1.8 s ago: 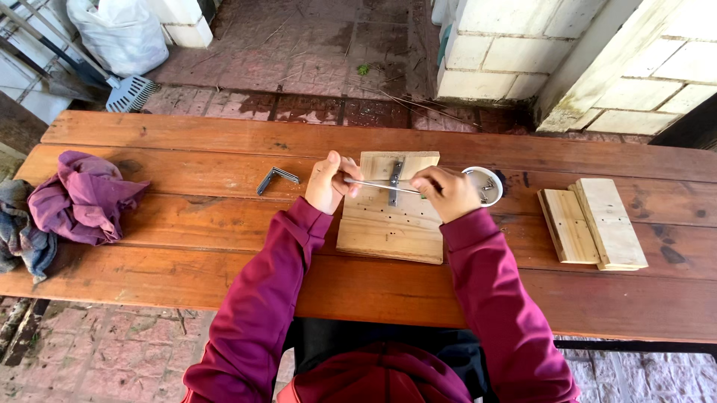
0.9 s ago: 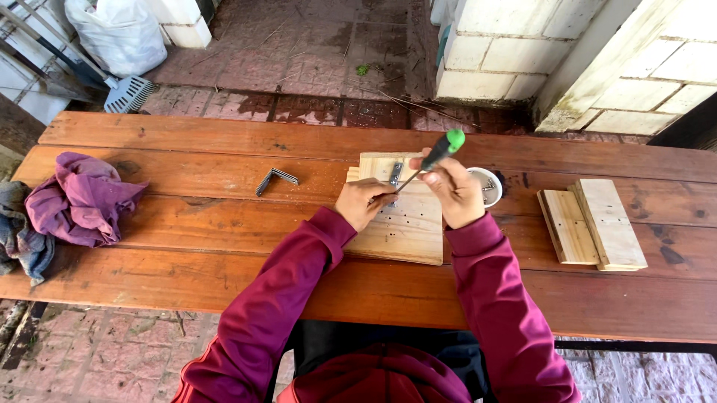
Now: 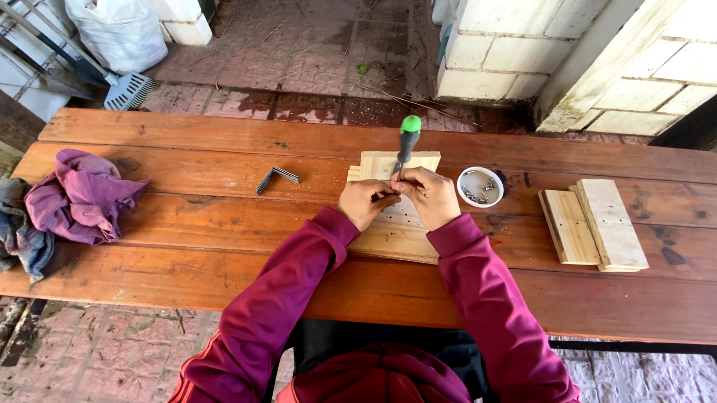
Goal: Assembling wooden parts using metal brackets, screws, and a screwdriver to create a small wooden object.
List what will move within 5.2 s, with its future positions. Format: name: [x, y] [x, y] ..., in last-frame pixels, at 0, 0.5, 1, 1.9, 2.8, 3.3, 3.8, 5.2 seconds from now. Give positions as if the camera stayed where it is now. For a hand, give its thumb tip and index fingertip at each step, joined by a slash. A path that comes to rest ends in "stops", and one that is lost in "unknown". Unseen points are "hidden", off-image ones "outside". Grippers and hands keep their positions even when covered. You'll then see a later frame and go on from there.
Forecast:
screwdriver with green and black handle: [404, 152] [408, 149] [410, 150] [409, 172] hidden hidden hidden [402, 167]
left hand: [399, 197]/[395, 192] [398, 195]/[396, 194] [398, 194]/[400, 190] [398, 196]/[399, 191] [394, 199]/[395, 192] [392, 195]/[392, 190] [398, 202]/[400, 197] [386, 183]/[378, 183]
right hand: [393, 181]/[394, 177] [398, 178]/[403, 169] [415, 117]/[407, 107] [405, 154]/[422, 151] [396, 145]/[408, 147] [385, 132]/[394, 141] [406, 167]/[406, 169] [492, 187]/[492, 178]

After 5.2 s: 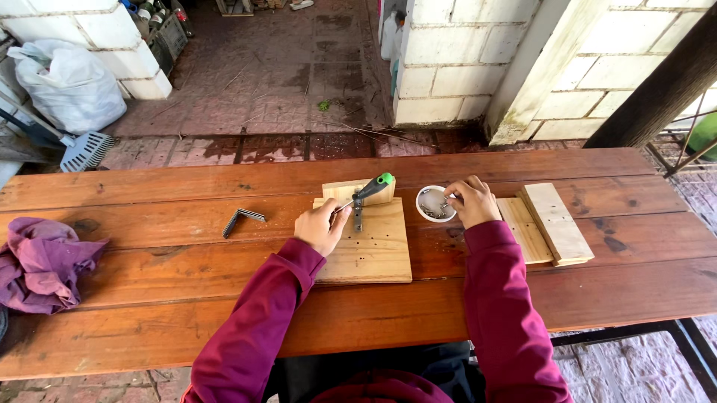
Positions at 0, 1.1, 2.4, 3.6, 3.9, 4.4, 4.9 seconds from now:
screwdriver with green and black handle: [361, 194] [370, 210] [361, 211] stops
left hand: [348, 211]/[341, 212] [352, 221]/[351, 222] stops
right hand: [448, 202]/[448, 194] [446, 197]/[449, 189] [359, 212]/[367, 203] [363, 213]/[367, 204] [360, 211]/[367, 206] [361, 214]/[365, 207] [354, 215]/[364, 205]

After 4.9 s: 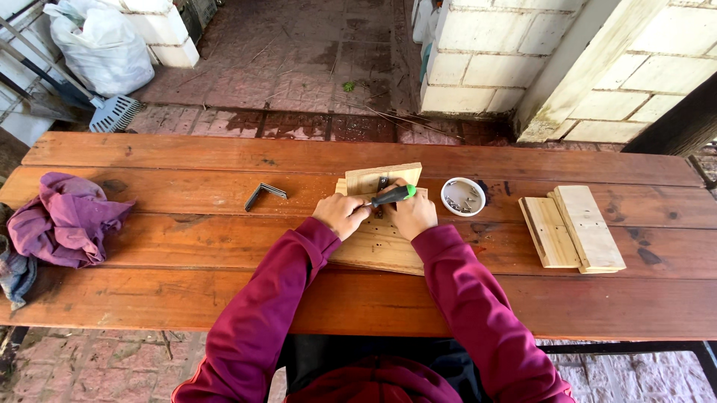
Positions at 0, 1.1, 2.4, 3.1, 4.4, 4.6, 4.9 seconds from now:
screwdriver with green and black handle: [383, 198] [401, 157] [408, 158] [396, 155] [412, 155] [408, 154] [400, 156]
left hand: [370, 209]/[368, 211] [378, 184]/[389, 178] [383, 194]/[388, 190] [392, 191]/[392, 181] [391, 189]/[395, 181] [389, 191]/[393, 184] [388, 193]/[391, 184]
right hand: [377, 201]/[387, 192] [409, 152]/[421, 114] [395, 124]/[437, 139] [382, 127]/[424, 131] [410, 127]/[443, 138] [413, 139]/[425, 133] [394, 133]/[417, 134]

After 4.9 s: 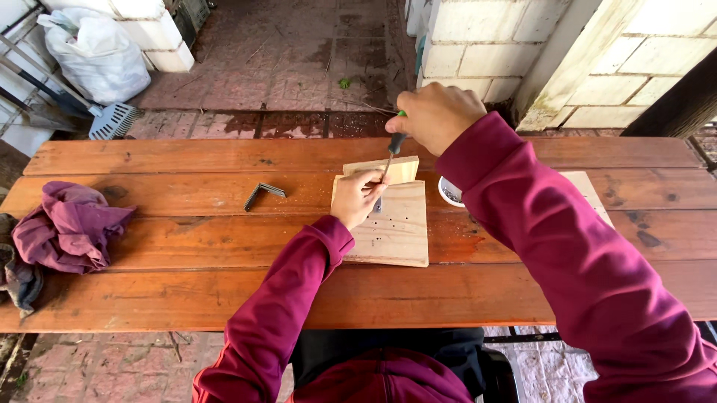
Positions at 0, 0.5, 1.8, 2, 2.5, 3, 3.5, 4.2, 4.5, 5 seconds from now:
screwdriver with green and black handle: [395, 147] [397, 150] [389, 166] [391, 153] [386, 168] [383, 168] [380, 177] [376, 177] [379, 175] [387, 158]
left hand: [385, 185]/[388, 176] [360, 180]/[355, 163] [361, 182]/[351, 169] [360, 186]/[353, 172] [362, 185]/[356, 170] stops
right hand: [388, 123]/[411, 123] [391, 128]/[417, 123] [394, 150]/[405, 143] [400, 151]/[397, 137] [392, 156]/[404, 142] [390, 151]/[395, 139] [381, 159]/[389, 144] [380, 146]/[373, 134] [381, 142]/[382, 136] [397, 146]/[396, 136]

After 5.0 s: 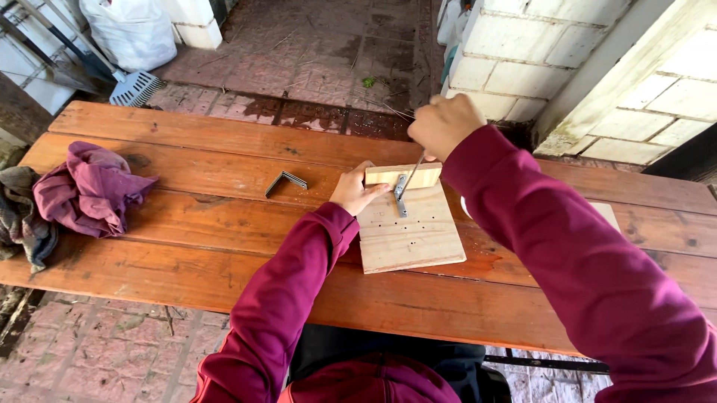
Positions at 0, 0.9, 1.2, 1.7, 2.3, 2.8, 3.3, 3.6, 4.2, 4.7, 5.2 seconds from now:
screwdriver with green and black handle: [418, 163] [422, 176] [466, 216] [442, 236] [437, 240] [434, 242] [419, 244] [419, 240] [433, 232] [427, 233] [426, 232]
left hand: [390, 187]/[381, 176] [390, 190]/[380, 176] [393, 193]/[392, 172] [401, 179]/[399, 156] [402, 176]/[400, 164] [404, 170]/[401, 165] [404, 171]/[401, 168] [403, 168]/[400, 165] stops
right hand: [430, 153]/[431, 143] [428, 172]/[440, 161] [467, 220]/[463, 206] [445, 253]/[447, 238] [440, 254]/[442, 241] [431, 253]/[440, 243] [418, 255]/[425, 255] [424, 254]/[420, 240] [435, 250]/[434, 233] [430, 250]/[427, 233] [426, 253]/[424, 234]

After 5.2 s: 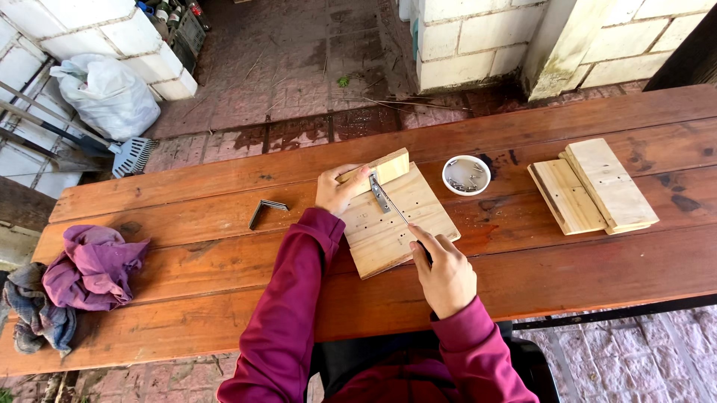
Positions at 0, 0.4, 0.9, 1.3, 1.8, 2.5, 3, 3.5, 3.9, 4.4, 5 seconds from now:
screwdriver with green and black handle: [409, 226] [410, 227] [407, 229] [436, 236] [453, 181] [389, 157] [390, 155] [390, 156] [395, 157] [391, 154] [377, 163]
left hand: [373, 166]/[368, 161] [373, 167]/[369, 163] [372, 169]/[368, 164] [374, 169]/[369, 164] [326, 163]/[351, 151] [363, 181]/[369, 174] [369, 180]/[378, 172] [364, 188]/[374, 184] [369, 186]/[374, 184] [373, 187]/[377, 183] [382, 190]/[378, 186]
right hand: [414, 247]/[409, 228] [414, 245]/[409, 227] [410, 243]/[406, 230] [425, 240]/[430, 226] [465, 170]/[493, 141] [379, 146]/[387, 111] [378, 141]/[391, 104] [380, 142]/[396, 108] [388, 140]/[404, 107] [388, 131]/[396, 98] [382, 150]/[378, 143]

